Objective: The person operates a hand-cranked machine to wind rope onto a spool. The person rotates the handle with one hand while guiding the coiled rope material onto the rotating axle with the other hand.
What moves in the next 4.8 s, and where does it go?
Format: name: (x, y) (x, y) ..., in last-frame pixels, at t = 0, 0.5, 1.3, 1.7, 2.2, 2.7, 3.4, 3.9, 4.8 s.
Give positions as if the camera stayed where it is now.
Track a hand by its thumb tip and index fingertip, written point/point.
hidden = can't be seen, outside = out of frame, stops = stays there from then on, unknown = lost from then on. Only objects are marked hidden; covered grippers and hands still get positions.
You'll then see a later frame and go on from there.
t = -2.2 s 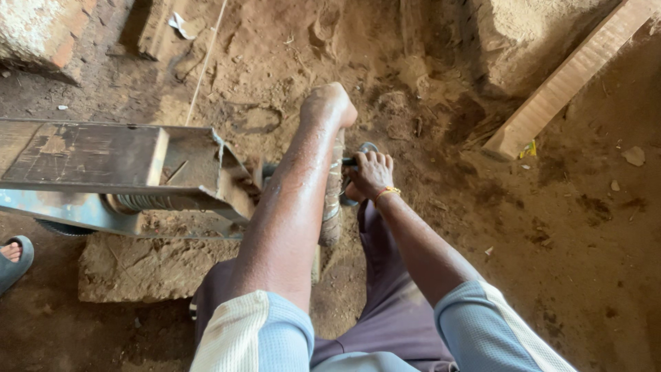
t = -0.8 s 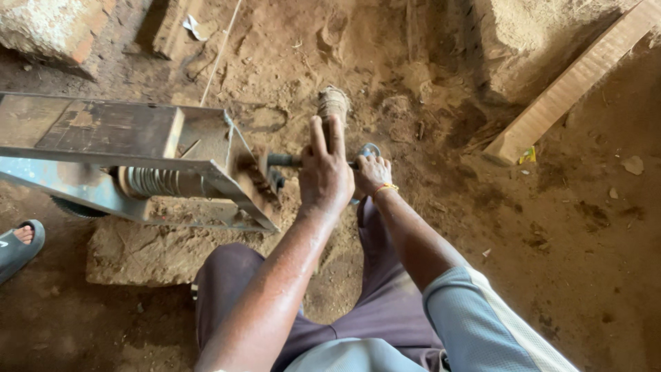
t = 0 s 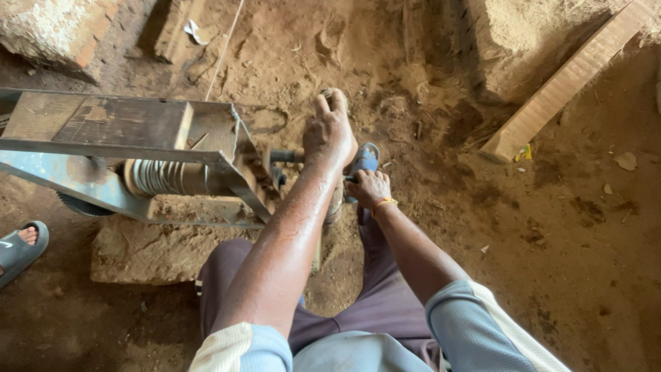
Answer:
left hand: (341, 130)/(333, 90) (342, 124)/(334, 89) (344, 118)/(333, 88) (343, 110)/(334, 90) (349, 108)/(339, 89) (354, 112)/(351, 109) (301, 195)/(305, 194) (341, 234)/(321, 192) (346, 236)/(327, 197)
right hand: (346, 184)/(356, 180) (346, 188)/(354, 179) (349, 194)/(355, 184) (349, 195)/(355, 187) (332, 177)/(351, 137) (305, 168)/(337, 116) (319, 151)/(329, 107) (320, 150)/(326, 106) (318, 127)/(327, 94)

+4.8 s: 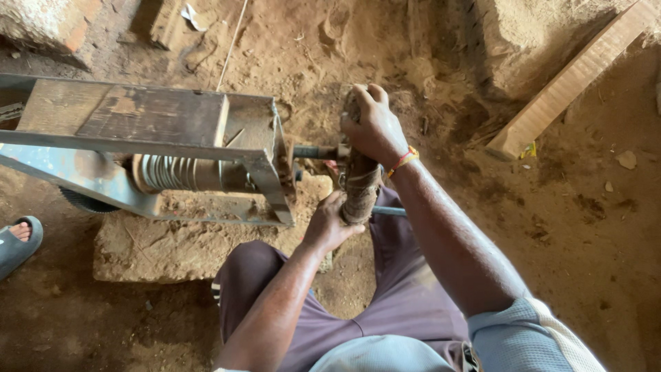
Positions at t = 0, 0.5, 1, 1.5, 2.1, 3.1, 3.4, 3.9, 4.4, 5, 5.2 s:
left hand: (364, 231)/(344, 192) (366, 232)/(350, 194) (366, 230)/(350, 193) (344, 207)/(341, 173) (348, 222)/(346, 172) (361, 213)/(344, 174) (360, 208)/(344, 174) (361, 212)/(347, 175) (358, 223)/(341, 178) stops
right hand: (345, 120)/(355, 86) (350, 115)/(355, 84) (345, 111)/(354, 81) (345, 110)/(351, 83) (345, 104)/(347, 92) (344, 137)/(345, 114) (349, 132)/(347, 117) (352, 120)/(345, 109) stops

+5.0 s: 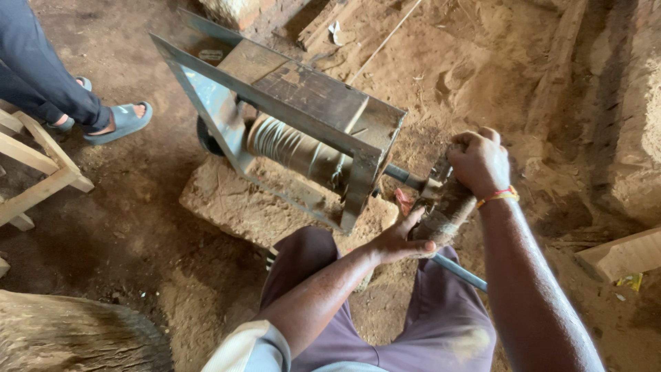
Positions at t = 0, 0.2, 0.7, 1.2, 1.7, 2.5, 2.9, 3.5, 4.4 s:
left hand: (428, 249)/(419, 206) (428, 250)/(417, 206) (428, 260)/(415, 192) (431, 262)/(417, 192) (427, 268)/(424, 228) (428, 266)/(426, 234) (430, 265)/(424, 239) (427, 258)/(425, 244) (435, 249)/(426, 245)

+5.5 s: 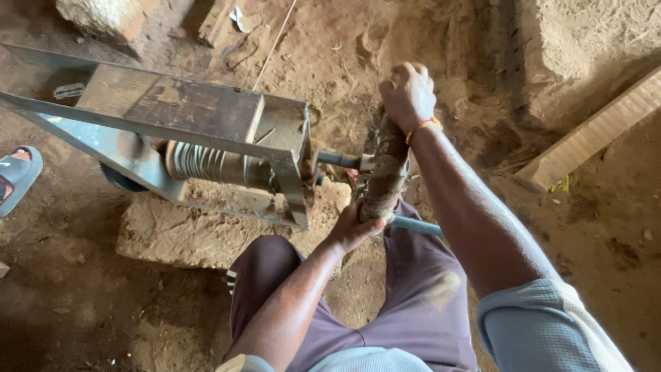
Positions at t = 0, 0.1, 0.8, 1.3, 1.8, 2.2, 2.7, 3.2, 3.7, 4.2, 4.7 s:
rope-wrapped crank wheel with metal handle: (386, 159) (385, 163) (382, 173) (385, 170) (387, 170) (385, 168) (386, 169) (386, 167) (387, 166) (390, 174) (387, 168)
left hand: (382, 224)/(385, 206) (382, 225)/(384, 209) (386, 218)/(387, 208) (390, 210)/(390, 217) (381, 250)/(372, 211) (385, 246)/(375, 211) (385, 246)/(379, 211) (386, 245)/(380, 213) (392, 235)/(389, 207) (397, 242)/(393, 213) (401, 232)/(394, 207)
right hand: (382, 85)/(390, 73) (378, 93)/(394, 65) (364, 136)/(370, 119) (367, 130)/(373, 113) (368, 128)/(373, 112) (368, 127)/(372, 112) (370, 123)/(374, 109) (369, 121)/(376, 106) (370, 118)/(377, 106) (381, 146)/(390, 115) (385, 129)/(382, 116)

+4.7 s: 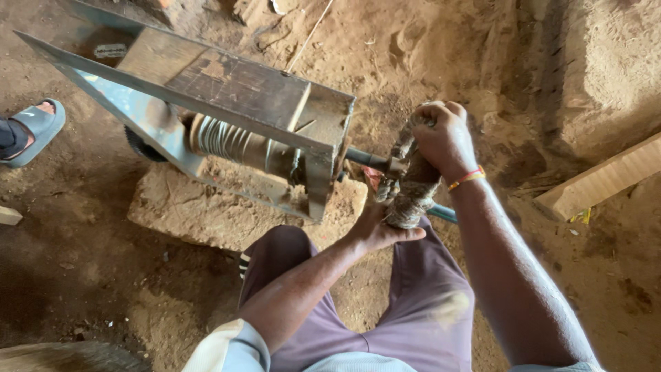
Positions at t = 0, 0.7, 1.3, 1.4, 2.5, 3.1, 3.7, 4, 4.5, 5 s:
left hand: (421, 237)/(416, 210) (397, 237)/(388, 209) (396, 252)/(383, 197) (396, 252)/(385, 198) (396, 245)/(390, 195) (390, 226)/(396, 182) (396, 223)/(399, 190) (385, 222)/(392, 183) (383, 216)/(393, 178) (385, 213)/(394, 180)
right hand: (421, 129)/(418, 115) (419, 122)/(417, 110) (418, 122)/(419, 113) (420, 122)/(419, 113) (417, 113)/(411, 107) (412, 109)/(408, 103) (414, 110)/(407, 103) (412, 110)/(405, 103) (439, 163)/(448, 145) (446, 150)/(452, 149)

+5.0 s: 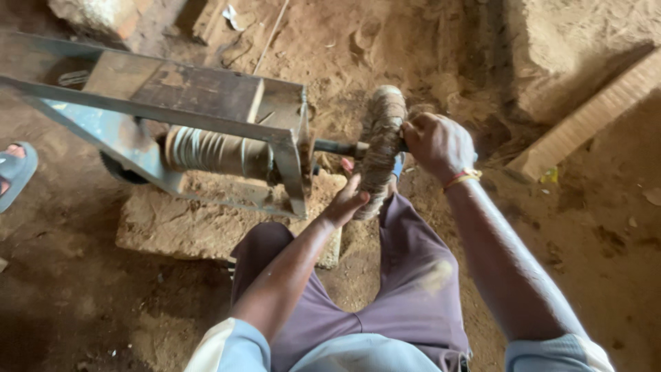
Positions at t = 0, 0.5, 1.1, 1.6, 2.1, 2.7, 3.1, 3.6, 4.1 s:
left hand: (361, 195)/(369, 167) (363, 189)/(373, 175) (370, 196)/(379, 181) (373, 196)/(379, 179) (376, 202)/(374, 170) (378, 227)/(376, 185) (380, 225)/(378, 192) (379, 218)/(379, 195) (378, 215)/(377, 192)
right hand: (406, 127)/(413, 126) (408, 115)/(414, 119) (415, 105)/(418, 108) (417, 102)/(420, 107) (416, 95)/(420, 98) (418, 90)/(423, 98) (418, 90)/(423, 96) (418, 87)/(420, 93) (414, 86)/(421, 89)

